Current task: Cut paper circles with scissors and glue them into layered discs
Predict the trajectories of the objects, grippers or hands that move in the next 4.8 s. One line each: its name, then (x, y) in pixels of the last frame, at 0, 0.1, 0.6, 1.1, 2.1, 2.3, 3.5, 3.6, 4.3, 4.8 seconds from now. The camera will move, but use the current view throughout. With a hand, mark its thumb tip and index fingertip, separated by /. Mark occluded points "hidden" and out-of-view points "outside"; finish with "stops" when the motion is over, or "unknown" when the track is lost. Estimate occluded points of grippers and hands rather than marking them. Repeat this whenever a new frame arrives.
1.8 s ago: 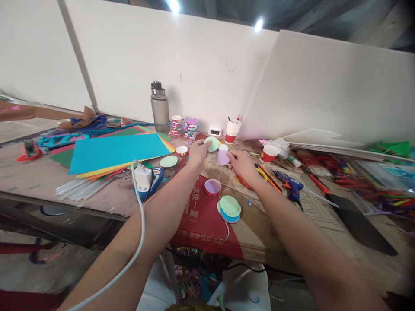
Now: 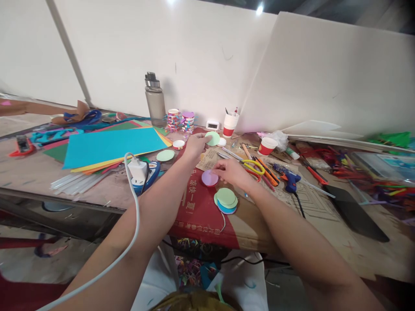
light green and blue paper disc: (213, 138) (213, 138) (214, 139) (215, 140) (219, 150) (221, 151) hidden hidden (219, 150) (219, 156)
purple paper circle: (209, 177) (211, 176) (210, 179) (209, 178) (231, 151) (228, 156) (227, 153) (226, 155) (228, 149) (231, 150)
left hand: (214, 137)/(211, 139) (214, 137)/(211, 139) (216, 138)/(212, 140) (218, 138)/(212, 141) (218, 149)/(217, 149) (223, 155)/(225, 153) (224, 152)/(227, 153) (224, 150)/(227, 153) (226, 153)/(227, 151) (222, 154)/(220, 157)
right hand: (212, 172)/(213, 175) (214, 171)/(215, 174) (212, 172)/(215, 172) (212, 181)/(212, 174) (228, 160)/(227, 144) (227, 164)/(221, 148) (223, 164)/(221, 146) (223, 163)/(221, 146) (230, 151)/(223, 142) (233, 152)/(229, 143)

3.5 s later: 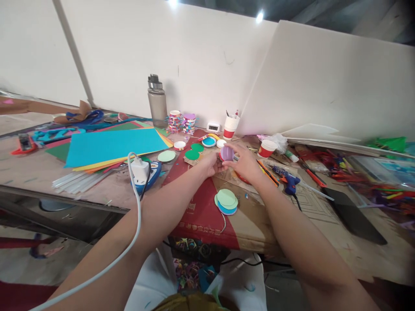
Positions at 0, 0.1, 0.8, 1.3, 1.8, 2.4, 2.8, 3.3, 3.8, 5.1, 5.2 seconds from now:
light green and blue paper disc: hidden hidden (219, 151) (219, 157) (220, 164) (220, 164) (220, 164) (220, 164) (220, 164) (214, 162) (215, 161)
purple paper circle: (227, 154) (226, 157) (228, 151) (231, 152) (237, 144) (234, 144) (234, 145) (238, 145) (236, 150) (212, 142) (212, 142)
purple paper disc with reddish edge: hidden hidden hidden hidden hidden (231, 146) (232, 149) (232, 146) (220, 141) hidden hidden
left hand: (224, 153)/(227, 155) (224, 151)/(227, 154) (226, 154)/(227, 152) (223, 155)/(221, 158) (234, 152)/(238, 138) (237, 155)/(237, 138) (236, 158)/(236, 141) (238, 158)/(236, 141) (220, 140)/(220, 137) (212, 139)/(207, 137) (212, 139)/(206, 137)
right hand: (223, 165)/(221, 147) (223, 164)/(221, 148) (230, 153)/(224, 144) (233, 153)/(229, 145) (235, 147)/(235, 141) (231, 148)/(231, 142) (231, 149)/(229, 145) (234, 147)/(235, 146) (233, 149)/(235, 151) (213, 167)/(213, 159) (213, 168)/(213, 157)

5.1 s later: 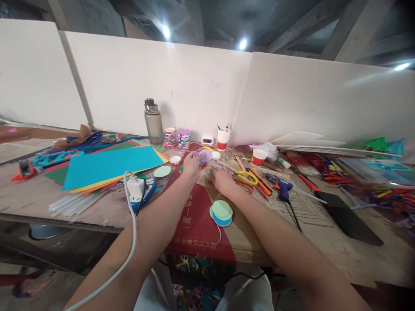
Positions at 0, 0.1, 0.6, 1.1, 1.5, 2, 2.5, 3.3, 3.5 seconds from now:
light green and blue paper disc: (209, 175) (209, 174) (224, 165) (219, 160) (218, 158) stops
purple paper circle: (205, 156) (205, 156) (214, 162) (208, 156) (209, 155) (210, 155) (213, 163) (213, 180) (213, 180)
left hand: (205, 153)/(201, 152) (206, 153)/(201, 151) (221, 159)/(219, 159) (218, 157)/(212, 153) (215, 152)/(216, 149) (216, 156)/(216, 153) (215, 154)/(215, 158) (216, 149)/(223, 160) (220, 151)/(224, 154)
right hand: (209, 179)/(209, 171) (209, 180)/(209, 170) (221, 161)/(226, 159) (220, 161)/(222, 162) (223, 159)/(224, 160) (223, 161)/(222, 159) (226, 159)/(226, 162) stops

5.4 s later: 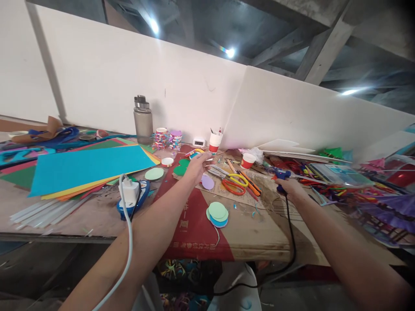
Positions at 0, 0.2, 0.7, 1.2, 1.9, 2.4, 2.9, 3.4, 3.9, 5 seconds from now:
blue hot glue gun: (281, 176) (279, 165) (249, 158) (246, 162) (246, 163) (247, 163) (248, 163) (247, 163) (248, 163) (270, 169)
right hand: (271, 178)/(278, 178) (266, 169)/(272, 168) (236, 166)/(238, 166) (235, 170)/(237, 170) (236, 171)/(235, 167) (237, 171)/(238, 169) (237, 170)/(238, 169) (237, 171)/(236, 169) (238, 171)/(239, 170) (260, 170)/(260, 173)

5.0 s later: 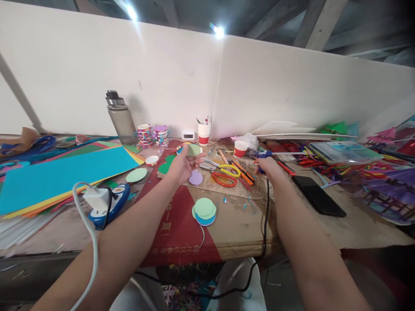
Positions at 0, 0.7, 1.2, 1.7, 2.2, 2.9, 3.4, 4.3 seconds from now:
light green and blue paper disc: (193, 150) (196, 151) (214, 164) stops
blue hot glue gun: (263, 156) (262, 164) (261, 171) stops
left hand: (189, 141)/(199, 149) (202, 150)/(198, 153) (222, 168)/(218, 166) (218, 165)/(214, 165) (219, 163)/(214, 163) (217, 164)/(214, 163) (218, 163)/(214, 160) (214, 158)/(216, 158)

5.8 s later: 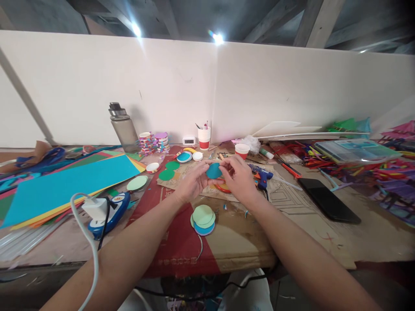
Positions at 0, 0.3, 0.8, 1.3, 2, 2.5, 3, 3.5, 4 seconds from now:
light green and blue paper disc: (214, 171) (211, 172) (206, 168) (199, 166) (203, 170) (203, 170) (202, 169) stops
blue hot glue gun: (263, 176) (263, 176) hidden hidden (259, 174) (259, 174) (265, 171) (256, 148) (236, 164)
left hand: (212, 166)/(218, 166) (213, 165)/(213, 167) (208, 163)/(206, 164) (203, 162)/(202, 163) (208, 165)/(207, 167) (207, 165)/(207, 166) (207, 164)/(206, 166) (203, 161)/(202, 163) (204, 162)/(204, 164)
right hand: (222, 168)/(220, 168) (218, 173)/(210, 169) (248, 160)/(248, 159) unknown

